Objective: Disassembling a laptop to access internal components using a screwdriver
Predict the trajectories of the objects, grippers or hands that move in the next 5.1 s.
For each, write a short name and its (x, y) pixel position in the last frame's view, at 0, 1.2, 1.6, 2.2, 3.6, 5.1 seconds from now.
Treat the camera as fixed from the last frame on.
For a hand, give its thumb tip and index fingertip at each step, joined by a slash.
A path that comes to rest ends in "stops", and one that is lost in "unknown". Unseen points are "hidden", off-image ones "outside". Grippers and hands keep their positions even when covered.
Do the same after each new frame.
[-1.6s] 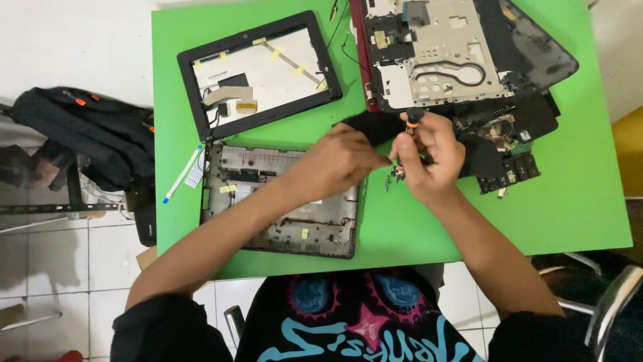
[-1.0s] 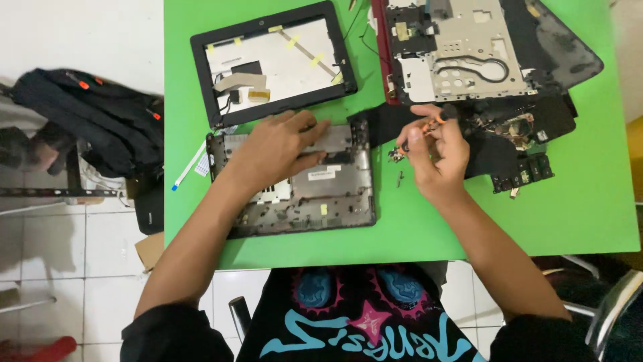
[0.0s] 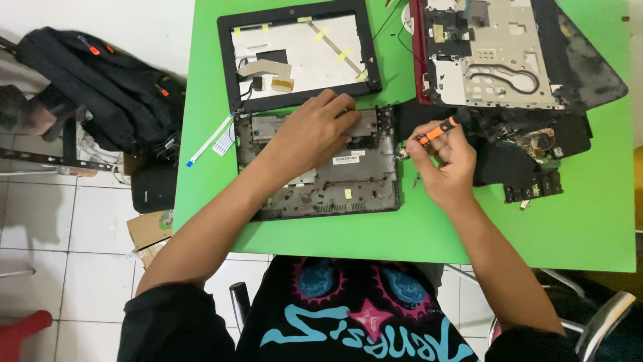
orange and black screwdriver: (432, 135) (398, 157) (396, 161) (404, 152) (409, 141) (449, 135)
left hand: (346, 141)/(354, 122) (347, 136)/(354, 114) (347, 137)/(355, 113) (349, 136)/(355, 114) (309, 143)/(316, 118) (302, 145)/(325, 125)
right hand: (413, 143)/(423, 131) (383, 170)/(385, 164) (383, 171)/(383, 165) (393, 161)/(392, 160) (394, 147)/(396, 140) (432, 135)/(434, 132)

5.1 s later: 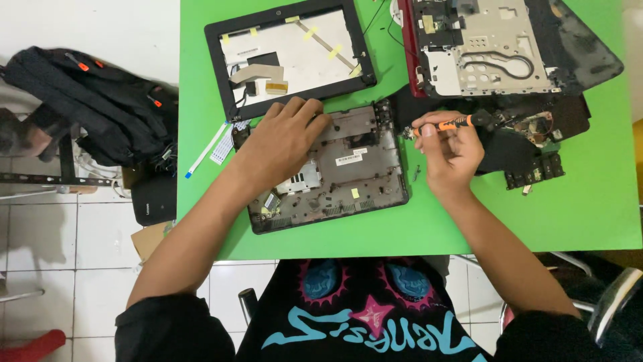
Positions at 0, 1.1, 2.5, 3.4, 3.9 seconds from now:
orange and black screwdriver: (445, 126) (493, 121) (432, 127) (362, 179) (358, 163)
laptop bottom case: (323, 168) (322, 168) (310, 182) (307, 191) (307, 188)
laptop screen with black bezel: (289, 57) (289, 57) (289, 57) (301, 81) (302, 81)
left hand: (298, 147)/(320, 125) (331, 151)/(336, 132) (319, 165)/(331, 137) (342, 141)/(347, 124) (325, 129)/(328, 121)
right hand: (429, 127)/(430, 124) (477, 118)/(473, 117) (408, 126)/(409, 127) (350, 186)/(344, 182) (350, 172)/(345, 170)

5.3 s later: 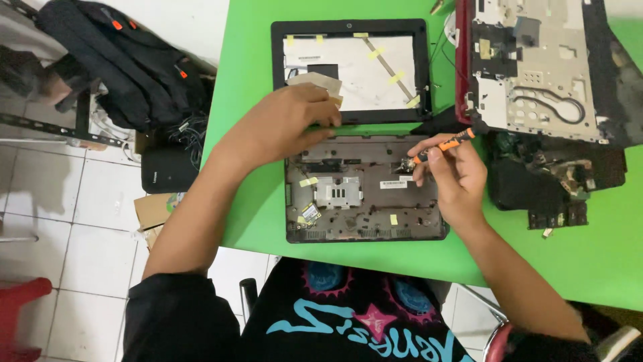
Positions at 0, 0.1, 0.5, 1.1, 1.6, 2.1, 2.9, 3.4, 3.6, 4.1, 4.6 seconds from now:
orange and black screwdriver: (445, 146) (439, 140) (323, 119) (309, 147) (305, 150) (318, 140) (467, 171) (483, 173) (486, 170) (485, 169) (478, 167)
left hand: (328, 136)/(327, 126) (312, 131)/(310, 120) (308, 140)/(308, 133) (301, 133)/(310, 134) (303, 134)/(306, 134) (302, 138)/(306, 134) (305, 143)/(298, 134) (332, 135)/(336, 129) (354, 162)/(354, 159) (346, 175)/(343, 171) (342, 172)/(339, 170)
right hand: (435, 150)/(425, 144) (426, 145)/(420, 138) (313, 132)/(311, 122) (299, 157)/(296, 152) (295, 161)/(293, 154) (307, 150)/(305, 147) (452, 174)/(447, 168) (469, 176)/(462, 170) (471, 172)/(463, 167) (472, 171)/(464, 167) (466, 169)/(458, 166)

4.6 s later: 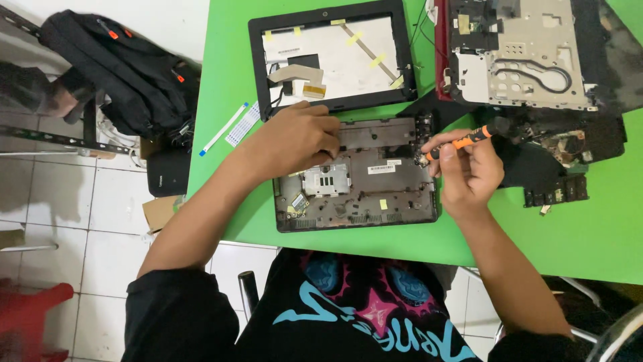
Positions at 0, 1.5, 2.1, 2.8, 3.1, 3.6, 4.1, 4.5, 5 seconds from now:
laptop bottom case: (355, 174) (353, 174) (349, 176) (350, 178) (348, 179) (346, 178) (348, 178) (345, 178) (342, 176)
laptop screen with black bezel: (333, 59) (333, 59) (333, 60) (339, 71) stops
left hand: (328, 159)/(325, 156) (323, 166)/(323, 156) (345, 147)/(348, 93) (346, 145)/(354, 112) (345, 148)/(351, 110) (346, 146)/(351, 116) (350, 166)/(351, 125) (347, 159)/(346, 128) (343, 159)/(344, 126)
right hand: (449, 146)/(442, 144) (445, 142)/(438, 138) (450, 139)/(443, 134) stops

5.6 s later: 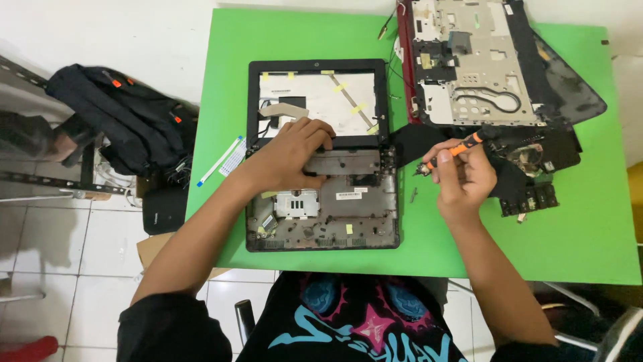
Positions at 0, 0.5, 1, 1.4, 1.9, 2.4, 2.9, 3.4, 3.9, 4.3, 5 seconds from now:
orange and black screwdriver: (455, 151) (580, 142) (552, 133) (547, 134) (531, 139) (466, 173) (403, 213) (412, 186) (385, 49) (366, 67) (311, 254)
laptop bottom case: (323, 199) (320, 199) (320, 199) (320, 199) (317, 195) (316, 180) (322, 167) (314, 153) (297, 75) (302, 92) (320, 115)
laptop screen with black bezel: (318, 105) (330, 100) (336, 99) (332, 99) (329, 99) (326, 82) (326, 66) (297, 49) stops
left hand: (322, 184)/(324, 153) (321, 182)/(323, 151) (318, 180)/(324, 150) (318, 178)/(327, 151) (318, 175)/(326, 146) (321, 160)/(329, 129) (322, 142)/(326, 112) (282, 109)/(310, 105) (237, 71)/(216, 37) (250, 78)/(232, 45) (261, 171)/(252, 76)
right hand: (444, 151)/(438, 150) (563, 139)/(550, 141) (543, 127)/(534, 127) (536, 129)/(529, 131) (519, 133)/(513, 137) (457, 165)/(453, 172) (385, 231)/(384, 191) (398, 175)/(402, 165) (366, 54)/(384, 45) (359, 71)/(376, 44) (311, 242)/(304, 232)

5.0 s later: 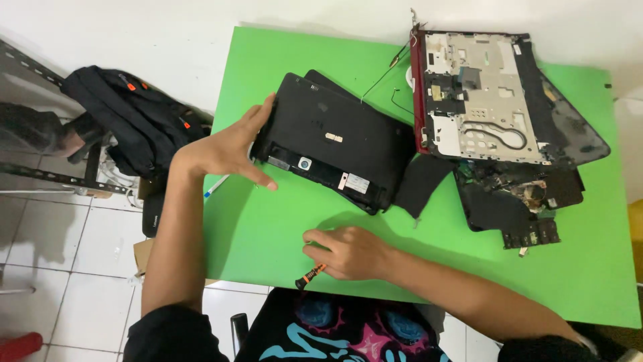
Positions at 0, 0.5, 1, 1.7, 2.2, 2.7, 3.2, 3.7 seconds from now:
orange and black screwdriver: (314, 273) (306, 266) (306, 259) (310, 254) (313, 252) (334, 260) (409, 217) (413, 203)
laptop bottom case: (335, 139) (339, 125) (345, 131) (338, 140) (337, 144) (337, 144) (338, 140) (347, 139)
laptop screen with black bezel: (323, 79) (338, 151) (329, 171) (319, 191) (319, 191) (319, 191) (324, 190) (334, 187)
left hand: (273, 188)/(271, 96) (278, 155)/(285, 87) (278, 150)/(280, 107) (269, 134)/(271, 114) (251, 178)/(245, 179) (260, 177)/(262, 175) (264, 172)/(271, 172) (271, 173)/(274, 171)
right hand: (315, 260)/(309, 251) (313, 262)/(307, 250) (313, 255)/(313, 248) (313, 251)/(314, 247) (315, 245)/(312, 244) (331, 251)/(327, 249) (389, 210)/(390, 207) (396, 202)/(391, 202)

